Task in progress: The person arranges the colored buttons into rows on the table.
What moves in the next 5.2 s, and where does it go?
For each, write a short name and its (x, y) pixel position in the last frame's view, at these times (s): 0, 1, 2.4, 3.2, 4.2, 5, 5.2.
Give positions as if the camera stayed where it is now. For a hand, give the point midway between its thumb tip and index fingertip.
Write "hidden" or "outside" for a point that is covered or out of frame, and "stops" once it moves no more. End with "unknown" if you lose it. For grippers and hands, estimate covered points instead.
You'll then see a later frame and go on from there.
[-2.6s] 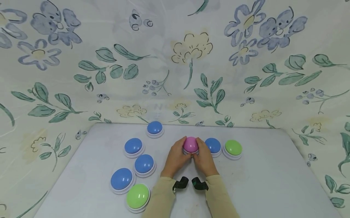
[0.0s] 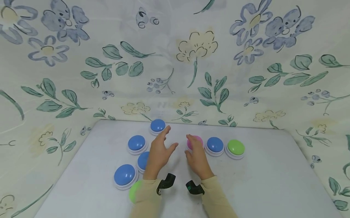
blue button: (144, 162) (144, 162) (147, 161) (147, 162) (149, 159) (154, 153) (155, 152)
left hand: (165, 134) (139, 144) (137, 160) (138, 160) (139, 157) (144, 151) (145, 150)
right hand: (177, 142) (156, 149) (142, 160) (143, 160) (144, 157) (150, 151) (152, 150)

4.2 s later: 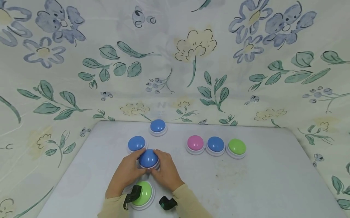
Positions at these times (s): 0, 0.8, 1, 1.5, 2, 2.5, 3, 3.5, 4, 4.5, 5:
blue button: (149, 160) (154, 153) (155, 152) (160, 147) (165, 144) (169, 142) (172, 142) stops
left hand: (138, 158) (144, 152) (145, 151) (150, 146) (155, 142) (159, 140) (163, 140) stops
right hand: (144, 158) (150, 152) (151, 151) (155, 147) (160, 143) (164, 141) (167, 141) stops

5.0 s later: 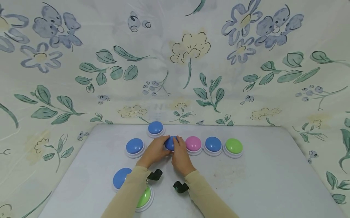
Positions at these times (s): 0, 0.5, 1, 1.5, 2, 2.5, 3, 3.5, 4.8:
left hand: (162, 143) (158, 141) (150, 138) (142, 132) (142, 129) stops
right hand: (165, 145) (165, 143) (163, 140) (158, 131) (153, 128) (150, 126) (148, 128) (148, 128) (151, 129)

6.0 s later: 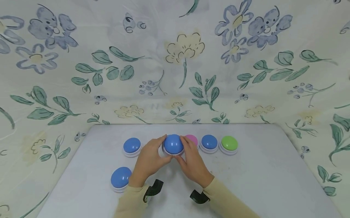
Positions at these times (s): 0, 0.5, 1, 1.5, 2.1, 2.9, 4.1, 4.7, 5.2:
blue button: (173, 145) (184, 149) (190, 151) (200, 155) (212, 160) (226, 163) (235, 164) stops
left hand: (161, 145) (171, 149) (177, 151) (187, 154) (199, 159) (212, 161) (222, 162) stops
right hand: (168, 145) (178, 149) (185, 152) (195, 156) (207, 160) (219, 163) (229, 164) stops

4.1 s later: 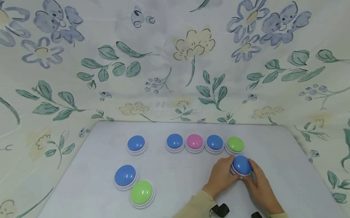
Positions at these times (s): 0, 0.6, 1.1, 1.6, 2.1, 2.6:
left hand: (227, 164) (226, 164) (226, 164) (221, 162) (204, 157) (181, 160)
right hand: (235, 166) (237, 165) (237, 164) (235, 165) (224, 165) (196, 169)

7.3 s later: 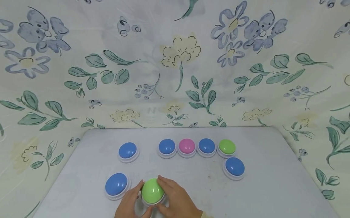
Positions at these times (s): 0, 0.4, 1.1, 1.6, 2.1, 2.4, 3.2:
green button: (153, 192) (160, 188) (174, 181) (183, 176) (190, 173) (194, 172) (202, 168)
left hand: (142, 193) (148, 188) (161, 181) (170, 175) (177, 172) (180, 171) (188, 166)
right hand: (148, 190) (155, 186) (170, 180) (179, 176) (185, 173) (188, 172) (197, 167)

